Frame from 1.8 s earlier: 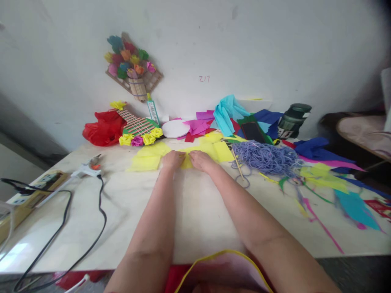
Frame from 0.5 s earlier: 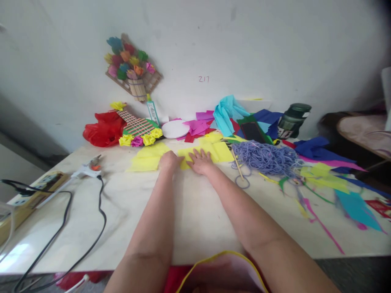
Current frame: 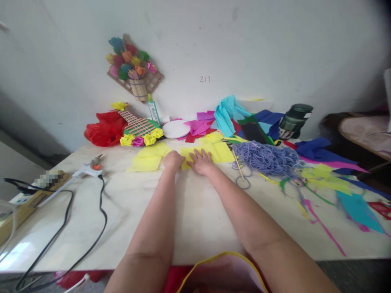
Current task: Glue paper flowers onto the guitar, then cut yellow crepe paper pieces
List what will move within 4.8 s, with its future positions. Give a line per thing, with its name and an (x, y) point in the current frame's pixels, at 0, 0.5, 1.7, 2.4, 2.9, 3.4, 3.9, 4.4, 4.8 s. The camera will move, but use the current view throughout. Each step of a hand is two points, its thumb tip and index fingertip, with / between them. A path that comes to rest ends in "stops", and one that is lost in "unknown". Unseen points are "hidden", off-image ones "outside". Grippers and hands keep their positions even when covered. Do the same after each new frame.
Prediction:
yellow crepe paper strip: (191, 157) (196, 155) (200, 155) (203, 154) (205, 154) (205, 153) (207, 152) stops
left hand: (183, 158)/(180, 159) (183, 156)/(183, 156) (186, 157)/(189, 159) (190, 158)/(189, 155) (190, 158)/(188, 156) (189, 158)/(183, 156) (189, 157)/(188, 157) (190, 159)/(189, 156) (193, 159)/(191, 156)

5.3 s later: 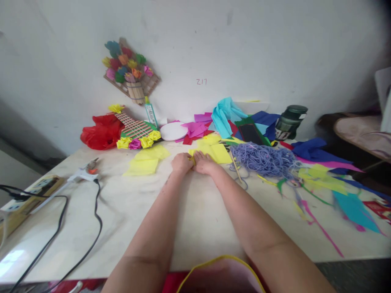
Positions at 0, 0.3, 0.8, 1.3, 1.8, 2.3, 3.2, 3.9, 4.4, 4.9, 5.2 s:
left hand: (191, 161)/(191, 157) (192, 159)/(192, 159) (192, 156)/(186, 157) (192, 158)/(187, 159) (191, 157)/(189, 158) (191, 158)/(190, 158) (188, 154)/(188, 155) (187, 155)/(189, 155) (188, 156)/(189, 156) (184, 155)/(185, 156) (182, 156)/(181, 156)
right hand: (191, 165)/(194, 154) (193, 162)/(192, 155) (193, 163)/(192, 156) (194, 162)/(192, 155) (194, 161)/(193, 154) (193, 159)/(193, 152) (194, 157)/(196, 148) (194, 157)/(195, 147) (190, 160)/(189, 151) unknown

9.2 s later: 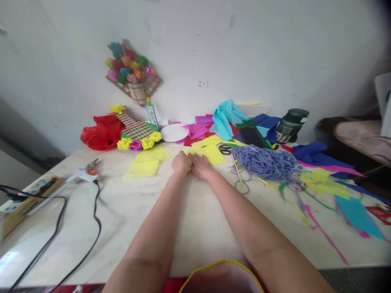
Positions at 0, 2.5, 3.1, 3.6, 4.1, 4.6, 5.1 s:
yellow crepe paper strip: (205, 154) (193, 153) (189, 151) (185, 151) (181, 151) stops
black-handled scissors: (225, 150) (213, 152) (213, 143) (204, 149) (201, 155) (204, 162) (195, 161)
left hand: (187, 158)/(185, 157) (180, 153)/(182, 154) (176, 152)/(179, 152) (176, 151)/(178, 151) (172, 150)/(174, 151) stops
right hand: (190, 164)/(188, 155) (217, 154)/(217, 154) (212, 146)/(213, 146) (198, 146)/(200, 147) (198, 155)/(197, 159) (202, 163)/(200, 169) (192, 161)/(191, 166)

